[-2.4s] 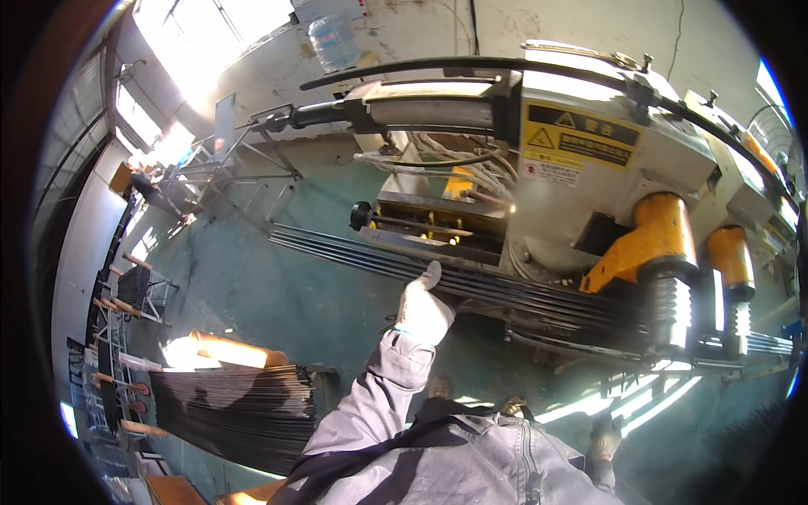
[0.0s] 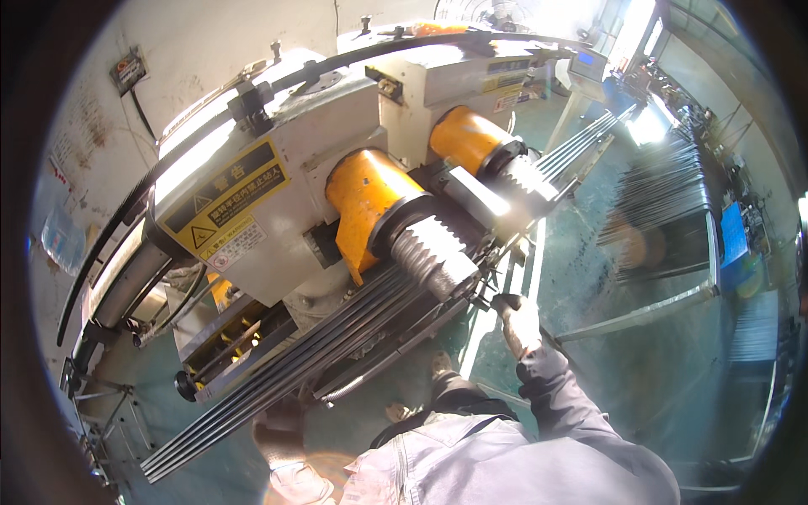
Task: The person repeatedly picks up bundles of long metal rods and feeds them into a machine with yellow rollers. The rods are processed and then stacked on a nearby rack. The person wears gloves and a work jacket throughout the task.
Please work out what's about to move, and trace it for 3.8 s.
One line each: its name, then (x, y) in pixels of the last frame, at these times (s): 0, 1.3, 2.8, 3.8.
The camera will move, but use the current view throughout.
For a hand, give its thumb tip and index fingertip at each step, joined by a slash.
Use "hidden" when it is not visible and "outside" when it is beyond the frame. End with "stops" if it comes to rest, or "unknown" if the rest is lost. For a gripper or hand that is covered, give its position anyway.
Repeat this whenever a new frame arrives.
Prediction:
bundle of long metal rods: (385, 297) (406, 275) (390, 252) (387, 280)
left hand: (273, 402)/(274, 382) (74, 202)/(70, 177) (343, 38)/(361, 27) (377, 83)/(366, 64)
right hand: (499, 302)/(497, 300) (482, 202)/(472, 198) (480, 207)/(473, 202) (470, 226)/(462, 216)

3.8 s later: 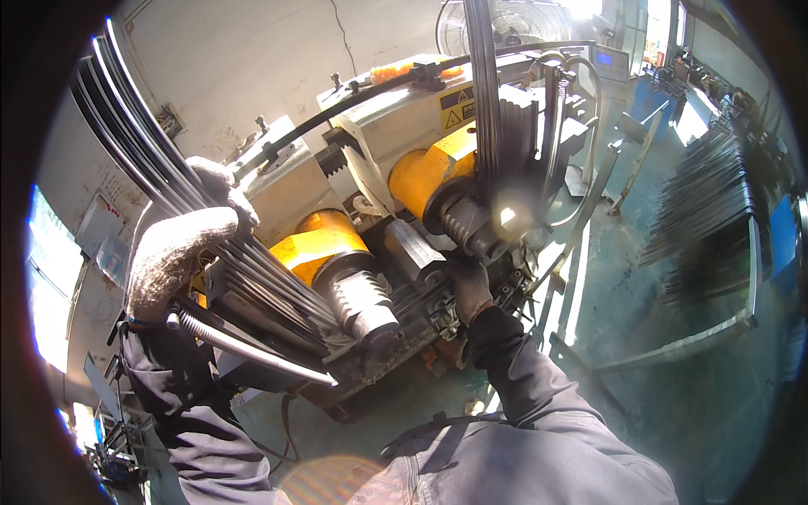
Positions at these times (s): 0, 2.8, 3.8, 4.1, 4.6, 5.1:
left hand: (218, 214)/(228, 189) (578, 477)/(571, 467) unknown
right hand: (447, 268)/(440, 258) (629, 404)/(631, 393) outside outside outside outside

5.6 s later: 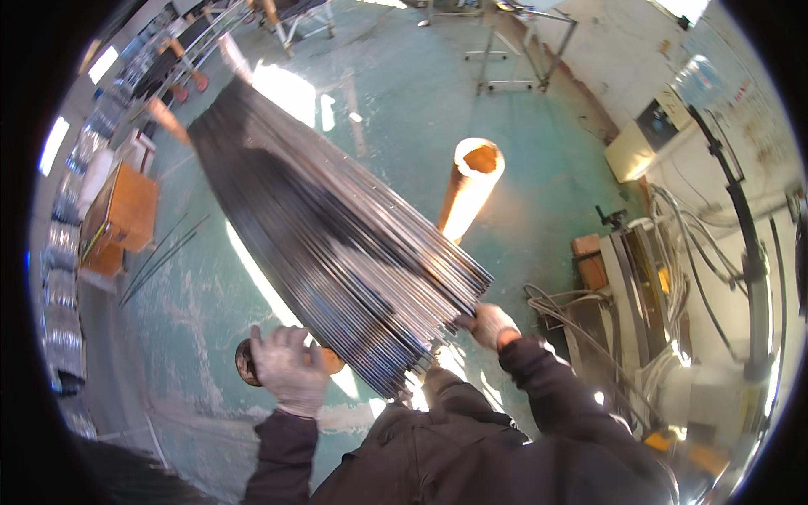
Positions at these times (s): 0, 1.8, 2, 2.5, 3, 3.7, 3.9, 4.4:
bundle of long metal rods: (360, 227) (663, 486) (669, 475) (668, 460) (672, 460) (671, 460) (675, 440) (659, 390)
left hand: (310, 345)/(304, 334) (690, 364)/(687, 369) (683, 368)/(681, 374) (694, 353)/(691, 362) (689, 371)/(686, 370) (692, 402)/(690, 401) (691, 360)/(690, 361) (644, 187)/(649, 196)
right hand: (457, 322)/(474, 322) outside outside (659, 498)/(655, 497) outside/(661, 503) outside outside (562, 493)/(557, 492)

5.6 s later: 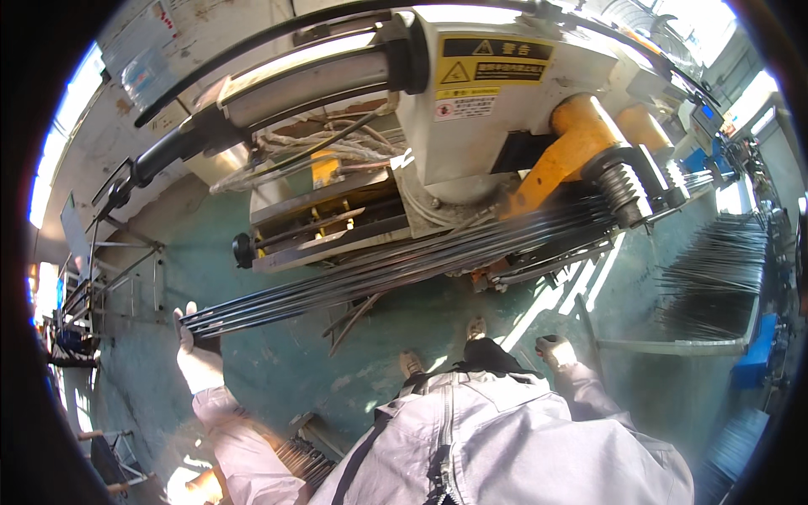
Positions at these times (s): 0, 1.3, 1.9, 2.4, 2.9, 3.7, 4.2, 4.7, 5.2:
bundle of long metal rods: (467, 246) (518, 222) (577, 207) (621, 208) (624, 202) (594, 197) (620, 188) (621, 186) (612, 181)
left hand: (177, 326)/(177, 309) (424, 304)/(428, 296) (354, 261)/(382, 245) (390, 102)/(394, 102) outside outside (667, 39)/(654, 35) (690, 57)/(672, 40) (691, 48)/(670, 32)
right hand: (539, 342)/(539, 348) (593, 286)/(588, 287) (644, 189)/(624, 187) (631, 179)/(613, 180) (637, 173)/(629, 163) (630, 172)/(624, 161) (625, 181)/(619, 170) (627, 182)/(618, 173) (610, 191)/(607, 181)

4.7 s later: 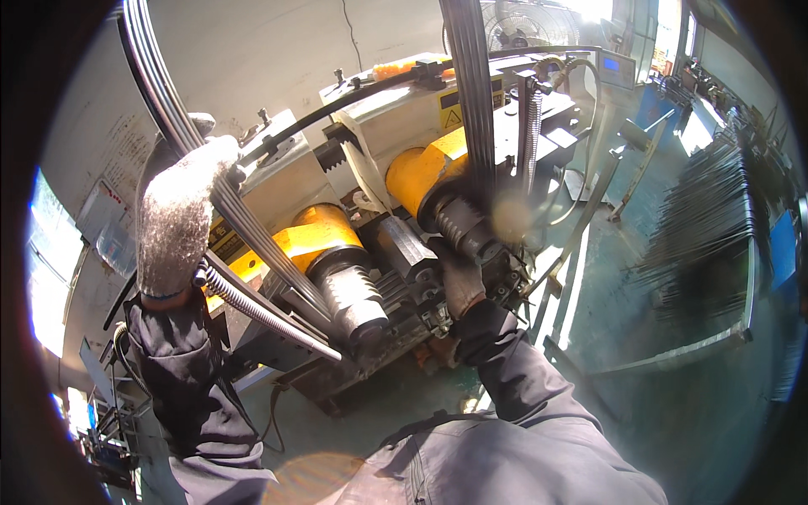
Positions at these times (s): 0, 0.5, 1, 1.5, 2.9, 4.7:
bundle of long metal rods: (316, 309) (312, 306) (319, 315) (324, 309) (764, 326) hidden
left hand: (219, 162)/(226, 148) (197, 169)/(205, 157) (181, 174)/(181, 156) (173, 176)/(193, 187) (531, 457)/(535, 457) unknown
right hand: (436, 251)/(430, 243) (436, 264)/(431, 254) (433, 266)/(426, 258) (439, 273)/(423, 257) (757, 320)/(759, 318) outside

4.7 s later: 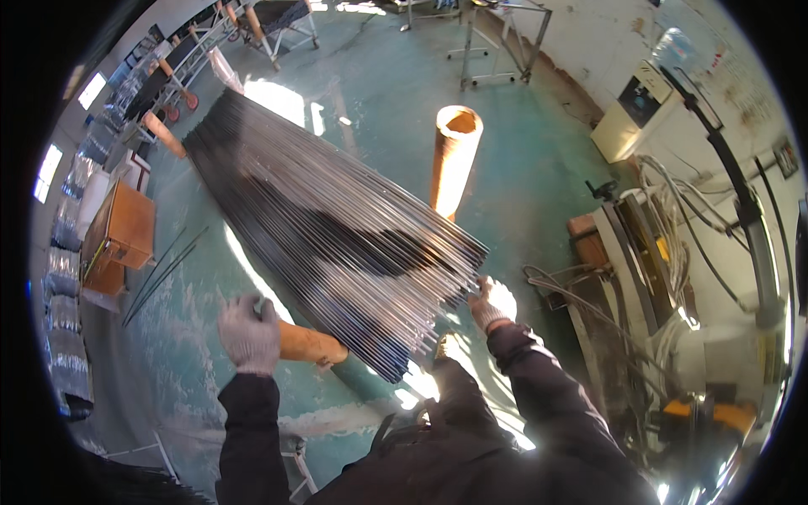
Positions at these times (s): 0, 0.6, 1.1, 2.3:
bundle of long metal rods: hidden (362, 181) (356, 176) (464, 357)
left hand: (265, 306)/(257, 301) (255, 317)/(253, 310) (258, 316)/(254, 310) (480, 312)/(484, 315)
right hand: (471, 296)/(480, 282) (459, 247)/(466, 240) (441, 250)/(446, 252) outside

